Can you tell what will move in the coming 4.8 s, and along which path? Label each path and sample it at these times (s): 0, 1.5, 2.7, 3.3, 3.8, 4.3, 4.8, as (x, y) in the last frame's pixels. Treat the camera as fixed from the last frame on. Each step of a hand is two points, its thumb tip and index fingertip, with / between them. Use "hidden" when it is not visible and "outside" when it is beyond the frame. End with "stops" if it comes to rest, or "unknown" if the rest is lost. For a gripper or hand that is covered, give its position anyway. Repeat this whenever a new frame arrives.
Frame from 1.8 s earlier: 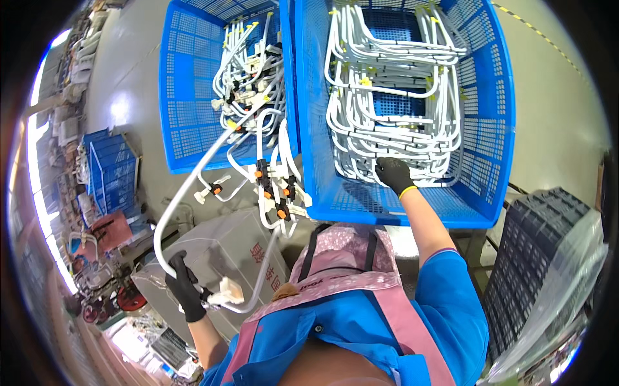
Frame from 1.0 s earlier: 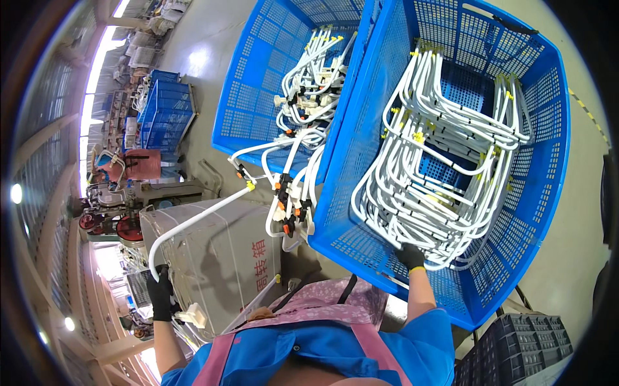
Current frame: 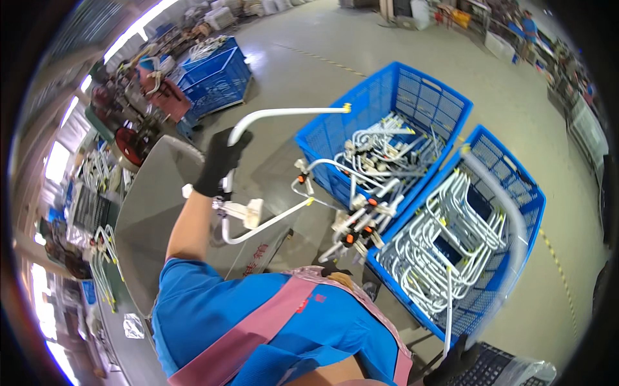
white U-shaped tube frame with brackets and orange clip: (228, 183) outside outside outside outside outside outside
plain white U-shaped tube with yellow ends: (513, 265) outside outside outside outside outside outside
left hand: (251, 136)/(247, 142) outside outside outside unknown
right hand: (464, 338)/(464, 342) outside outside outside outside outside outside

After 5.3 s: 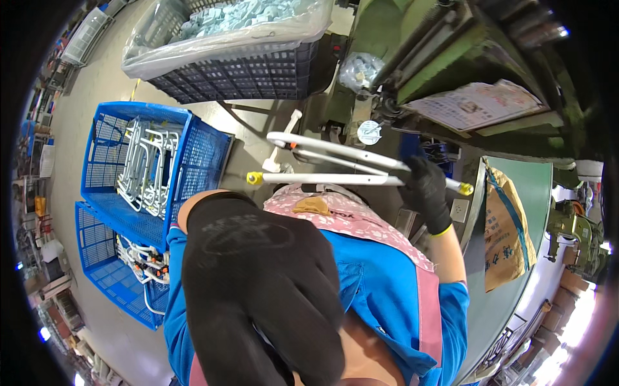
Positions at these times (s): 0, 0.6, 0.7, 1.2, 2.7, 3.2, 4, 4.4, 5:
white U-shaped tube frame with brackets and orange clip: (340, 151) (340, 124) (341, 123) (341, 123) (332, 125) (335, 125) stops
plain white U-shaped tube with yellow ends: (343, 179) (347, 154) (350, 152) (349, 151) (347, 156) (348, 156) (349, 155) (354, 154) (355, 154)
light blue round plastic joint piece: hidden hidden (231, 167) hidden hidden hidden (244, 332) (361, 331) (276, 338)
left hand: (265, 374)/outside (208, 299)/(230, 310) (245, 136)/(255, 122) (289, 124)/(288, 111) (330, 356)/(333, 340) (281, 351)/(299, 347) (248, 340)/(335, 364) outside (315, 360)/(366, 367)
right hand: (400, 179)/(399, 167) (410, 158)/(402, 145) (410, 159)/(404, 146) (405, 159)/(402, 147) (404, 162)/(400, 152) (403, 161)/(398, 150) (395, 159)/(391, 138) (401, 158)/(395, 142) (403, 156)/(394, 137)

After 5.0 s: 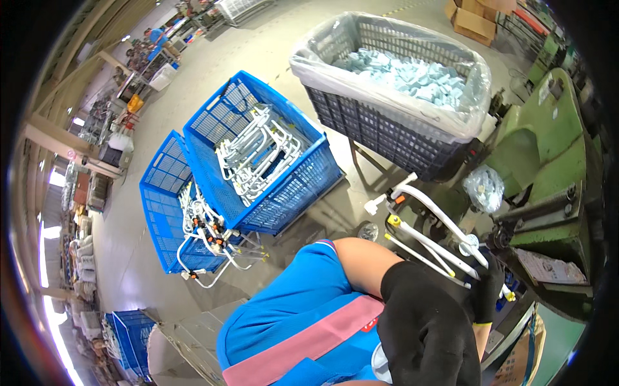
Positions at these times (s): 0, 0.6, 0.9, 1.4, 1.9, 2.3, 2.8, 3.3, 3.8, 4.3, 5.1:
white U-shaped tube frame with brackets and orange clip: (445, 219) (445, 216) (445, 220) (409, 196) (443, 222) (444, 221) (444, 220) (425, 201) (444, 220) stops
plain white U-shaped tube with yellow ends: (445, 253) (444, 253) (442, 253) (386, 223) (438, 252) (440, 254) (441, 253) (391, 217) (439, 251) (439, 252) (396, 217)
light blue round plastic joint piece: (381, 363) (393, 360) (431, 316) (470, 253) (418, 373) (418, 368) (417, 362) (455, 297) hidden hidden (441, 318)
left hand: (407, 383)/outside (431, 383)/outside (410, 370)/outside (493, 216)/(495, 226) (424, 376)/outside outside (415, 376)/outside (480, 265)/(509, 267) (456, 327)/(476, 339) outside (468, 299)/(490, 312)
right hand: (479, 273)/(482, 254) (478, 278)/(479, 263) (477, 278)/(481, 263) (470, 280)/(471, 270) (472, 275)/(476, 269) (473, 275)/(475, 269) (471, 274)/(476, 266) (470, 275)/(473, 264) (470, 279)/(472, 266) (471, 278)/(473, 271) (471, 279)/(474, 272)

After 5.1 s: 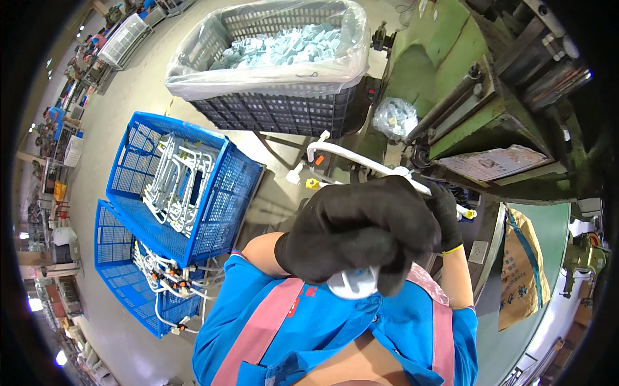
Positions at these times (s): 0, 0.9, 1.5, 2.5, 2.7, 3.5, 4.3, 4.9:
white U-shaped tube frame with brackets and orange clip: (369, 163) (371, 165) (371, 166) (415, 184) (415, 184) (377, 166) stops
plain white U-shaped tube with yellow ends: (319, 184) (376, 197) (377, 197) (412, 203) (408, 203) (376, 207) (397, 166) (398, 164)
light blue round plastic joint piece: (353, 282) (360, 326) (351, 341) (359, 220) (357, 207) hidden (309, 166) (309, 169)
left hand: (379, 247)/(422, 250) (368, 372)/(386, 351) (354, 371)/(362, 353) (368, 178)/(395, 198) (353, 151)/(390, 173) (322, 144)/(325, 137) (320, 150)/(324, 146) (319, 152)/(323, 148)
right hand: (423, 208)/(423, 200) (424, 207)/(424, 201) (425, 207)/(422, 199) (424, 202)/(423, 182) (424, 205)/(422, 193) (429, 224)/(429, 212) (426, 198)/(428, 183) (426, 194)/(426, 182)

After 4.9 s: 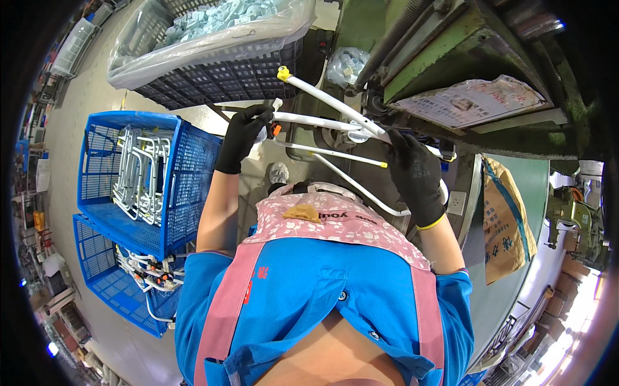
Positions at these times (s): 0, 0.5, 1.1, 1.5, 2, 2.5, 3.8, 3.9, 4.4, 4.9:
white U-shaped tube frame with brackets and orange clip: (331, 124) (331, 124) (332, 124) (331, 124) (331, 124) (333, 124) (332, 125) (327, 124) (329, 122) (382, 135)
plain white U-shaped tube with yellow ends: (356, 116) (358, 114) (359, 115) (359, 114) (358, 116) (363, 117) (357, 126) (353, 121) (353, 120) (369, 139)
light blue round plastic joint piece: (260, 134) (262, 134) (262, 133) (263, 131) (263, 133) (264, 133) (328, 171) (327, 171) (323, 172) (356, 123)
left hand: (269, 115)/(273, 109) (270, 113)/(275, 115) (271, 113)/(275, 113) (271, 113)/(275, 114) (271, 115)/(274, 111) (271, 113)/(275, 112) (330, 162)/(338, 150) (329, 191)/(343, 176) (330, 188)/(326, 150) (361, 139)/(356, 110)
right hand: (391, 146)/(390, 133) (388, 150)/(391, 134) (388, 148)/(386, 134) (392, 152)/(392, 135) (388, 154)/(390, 135) (389, 161)/(389, 135) (372, 167)/(396, 135) (376, 164)/(394, 134) (378, 153)/(393, 127) (375, 152)/(390, 124)

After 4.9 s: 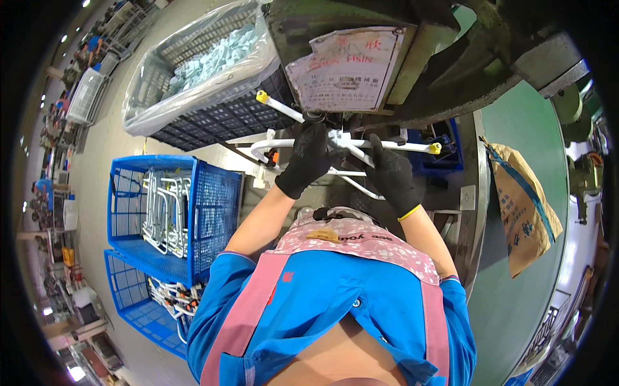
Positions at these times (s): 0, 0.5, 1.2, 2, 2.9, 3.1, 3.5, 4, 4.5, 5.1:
white U-shaped tube frame with brackets and orange clip: (366, 144) (324, 138) (330, 147) (333, 140) (331, 192) (319, 176) (336, 191) (307, 213) (301, 197) (292, 197)
plain white U-shaped tube with yellow ends: (354, 150) (325, 146) (336, 144) (341, 136) (339, 182) (311, 164) (298, 192) (308, 198) (313, 192) (303, 189)
light blue round plastic joint piece: (338, 137) (343, 143) (353, 145) (358, 140) hidden hidden hidden hidden hidden hidden
left hand: (346, 152)/(335, 125) (294, 142)/(297, 119) (294, 140)/(300, 130) (294, 138)/(301, 124) (316, 181)/(322, 170) (293, 174)/(294, 160) (224, 157)/(227, 157) (214, 77)/(214, 74) (235, 76)/(241, 65) (217, 44)/(228, 41)
right hand: (366, 162)/(371, 131) (377, 157)/(383, 138) (379, 158)/(387, 151) (386, 155)/(394, 148) (345, 253)/(340, 239) (372, 243)/(374, 234) (392, 223)/(388, 216) (348, 225)/(352, 214) (351, 235)/(353, 226) (345, 230)/(346, 223)

